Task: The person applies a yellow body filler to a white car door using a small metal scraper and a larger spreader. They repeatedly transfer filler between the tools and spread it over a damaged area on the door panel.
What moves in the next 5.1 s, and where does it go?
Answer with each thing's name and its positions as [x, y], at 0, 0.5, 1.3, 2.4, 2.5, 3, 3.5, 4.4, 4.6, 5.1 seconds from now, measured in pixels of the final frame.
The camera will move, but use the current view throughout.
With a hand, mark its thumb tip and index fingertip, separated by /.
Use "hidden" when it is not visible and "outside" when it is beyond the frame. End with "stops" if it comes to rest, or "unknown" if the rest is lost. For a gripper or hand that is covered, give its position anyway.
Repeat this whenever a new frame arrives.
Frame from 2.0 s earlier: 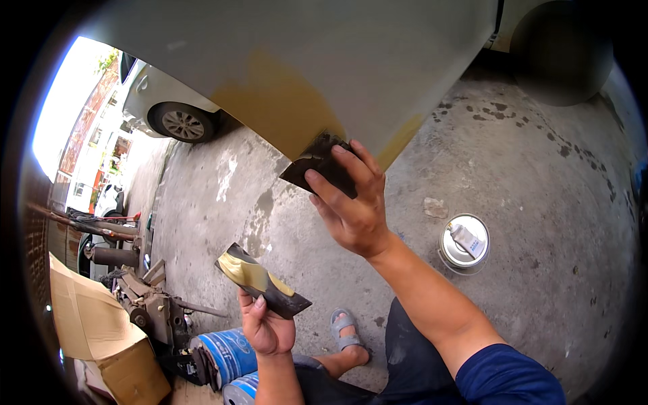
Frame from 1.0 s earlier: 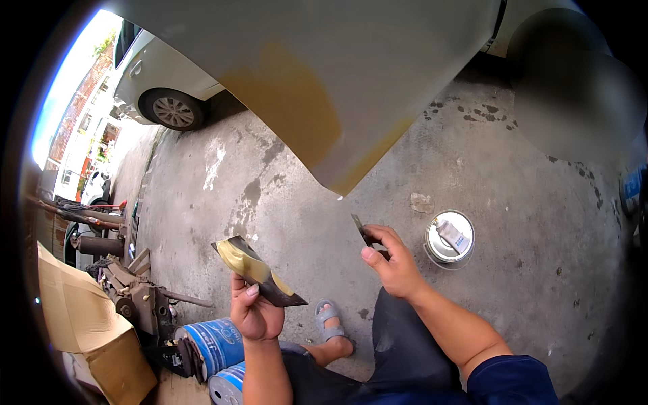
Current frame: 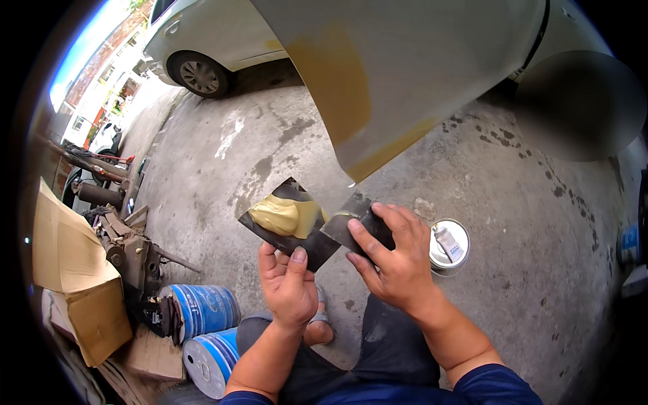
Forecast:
metal plate with yellow filler: [290, 224] [300, 241] [340, 241] [345, 301] [350, 299] [319, 217] [322, 213] [281, 215] [284, 214] [286, 213]
dark rectangular metal scraper: [359, 227] [400, 225] [393, 218] [362, 235] [369, 236] [391, 217] [376, 212] [382, 123] [381, 121] [391, 115]
left hand: [299, 254]/[279, 228] [292, 263]/[282, 232] [323, 255]/[332, 226] [320, 294]/[344, 268] [328, 294]/[352, 268] [314, 249]/[303, 211] [320, 248]/[309, 209] [279, 242]/[267, 210] [280, 242]/[268, 210] unknown
right hand: [358, 255]/[356, 222] [390, 252]/[404, 217] [416, 217]/[393, 205] [397, 245]/[367, 226] [400, 235]/[356, 222] [390, 259]/[386, 230] [384, 253]/[377, 226] [377, 146]/[356, 142] [377, 144]/[353, 140] [382, 139]/[364, 133]

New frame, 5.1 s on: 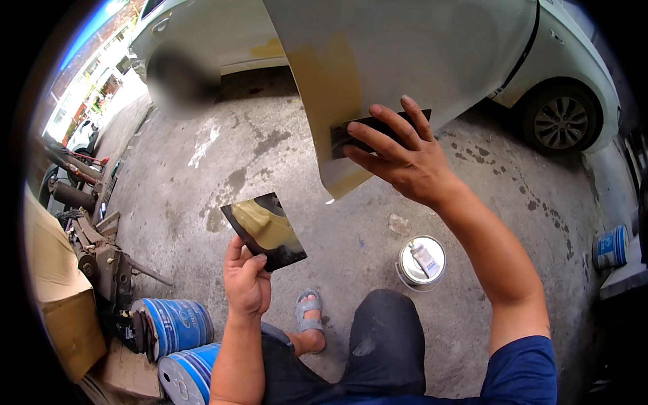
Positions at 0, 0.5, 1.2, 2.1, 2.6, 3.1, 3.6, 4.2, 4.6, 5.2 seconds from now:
metal plate with yellow filler: [265, 231] [268, 231] [270, 228] [269, 226] [274, 218] [245, 211] [174, 15] outside outside [200, 3]
dark rectangular metal scraper: [380, 135] [385, 117] [368, 86] [363, 58] [354, 195] [357, 202] [332, 80] [329, 86] [334, 90] [343, 143]
right hand: [368, 159]/[351, 151] [376, 144]/[356, 136] [373, 116]/[342, 113] [371, 90]/[334, 88] [367, 230]/[348, 195] [361, 234]/[353, 201] [324, 125]/[328, 65] [327, 126]/[326, 71] [333, 129]/[327, 80] [336, 169]/[334, 135]

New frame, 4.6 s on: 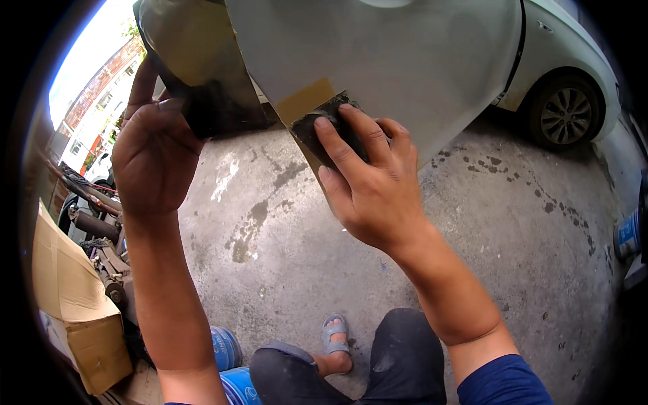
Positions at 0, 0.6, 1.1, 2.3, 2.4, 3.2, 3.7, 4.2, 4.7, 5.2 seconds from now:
metal plate with yellow filler: [198, 63] [200, 69] [202, 75] [202, 64] [202, 63] [202, 71] [198, 69] [213, 72] [212, 75] [204, 65]
dark rectangular metal scraper: [331, 136] [349, 179] [351, 199] [360, 193] [361, 196] [356, 174] [355, 215] [348, 148] [351, 210] [376, 164]
left hand: [164, 103]/[180, 44] [154, 103]/[178, 43] [150, 103]/[176, 44] [158, 108]/[184, 46] [158, 108]/[183, 48] [160, 109]/[186, 45] [163, 104]/[181, 47] [165, 100]/[195, 40] [169, 99]/[192, 42] [168, 101]/[187, 45]
right hand: [335, 170]/[323, 129] [346, 203]/[339, 173] [347, 219]/[344, 193] [358, 215]/[358, 184] [359, 218]/[359, 186] [353, 198]/[352, 163] [353, 232]/[354, 200] [348, 178]/[344, 136] [346, 230]/[346, 202] [370, 195]/[367, 150]

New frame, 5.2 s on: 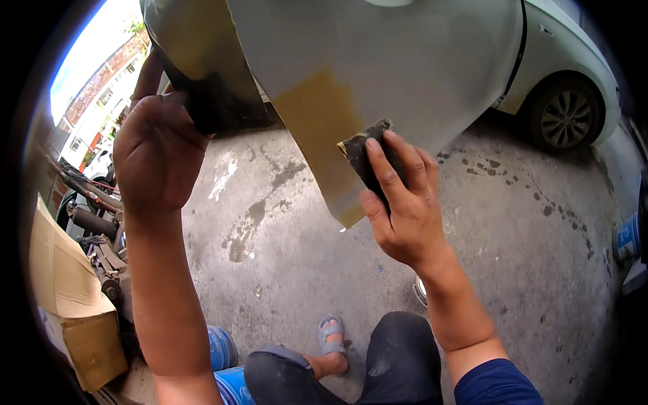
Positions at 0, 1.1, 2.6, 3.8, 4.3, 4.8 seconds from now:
metal plate with yellow filler: [205, 59] [284, 240] [339, 269] [305, 256] [162, 99] [193, 57]
dark rectangular metal scraper: [375, 162] [316, 263] [368, 292] [369, 248] [326, 118] [311, 109]
left hand: [167, 94]/[188, 39] [283, 277]/[267, 232] [332, 307]/[334, 276] [293, 287]/[281, 258] [130, 141]/[145, 87] [145, 76]/[185, 38]
right hand: [369, 194]/[367, 148] [337, 304]/[316, 273] [374, 289]/[370, 264] [376, 277]/[369, 251] [333, 161]/[322, 112] [318, 153]/[301, 109]

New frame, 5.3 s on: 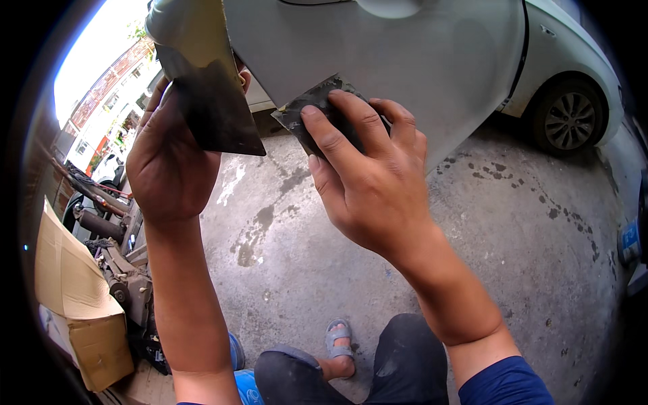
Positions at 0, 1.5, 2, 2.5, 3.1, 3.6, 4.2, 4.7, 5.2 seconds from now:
metal plate with yellow filler: [205, 71] hidden [214, 86] [305, 273] [306, 272] [306, 271] [303, 266] [313, 274] [294, 266]
dark rectangular metal scraper: [320, 119] [355, 203] [362, 216] [331, 292] [387, 269] [353, 291] [368, 274] [366, 272] [349, 289]
right hand: [331, 162]/[314, 120] [353, 225]/[348, 201] [358, 237]/[353, 215] [359, 323]/[343, 294] [389, 282]/[382, 260] [359, 296]/[350, 282] [377, 281]/[372, 264] [370, 265]/[367, 249] [365, 303]/[350, 290]

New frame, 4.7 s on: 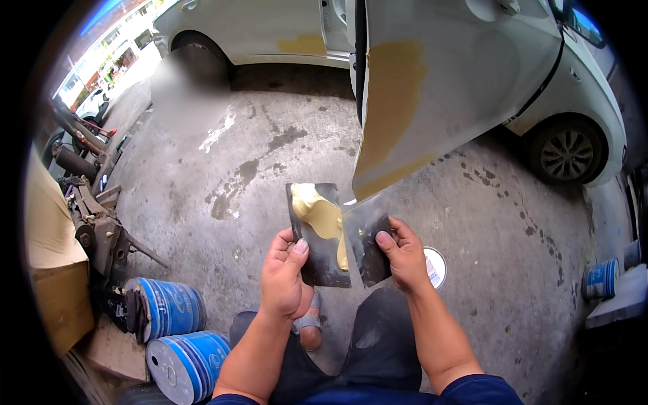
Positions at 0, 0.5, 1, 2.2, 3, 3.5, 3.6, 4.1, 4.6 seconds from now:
metal plate with yellow filler: [319, 234] [299, 223] [288, 217] [284, 224] [280, 214] [290, 210] [284, 211] [313, 247] [282, 230]
dark rectangular metal scraper: [369, 241] [348, 257] [426, 93] [358, 179] [406, 192] [361, 59] [348, 89] [310, 183] [276, 165]
left hand: [302, 242]/[304, 228] [287, 241]/[284, 226] [275, 232]/[274, 217] [271, 238]/[272, 224] [270, 228]/[269, 214] [276, 225]/[274, 211] [272, 226]/[271, 211] [291, 253]/[304, 227] [262, 237]/[269, 206]
right hand: [376, 235]/[372, 218] [361, 273]/[350, 257] [449, 128]/[469, 87] [374, 207]/[372, 183] [406, 232]/[408, 194] [381, 143]/[375, 76] [366, 181]/[361, 127] [374, 163]/[357, 118] [399, 108]/[393, 81]

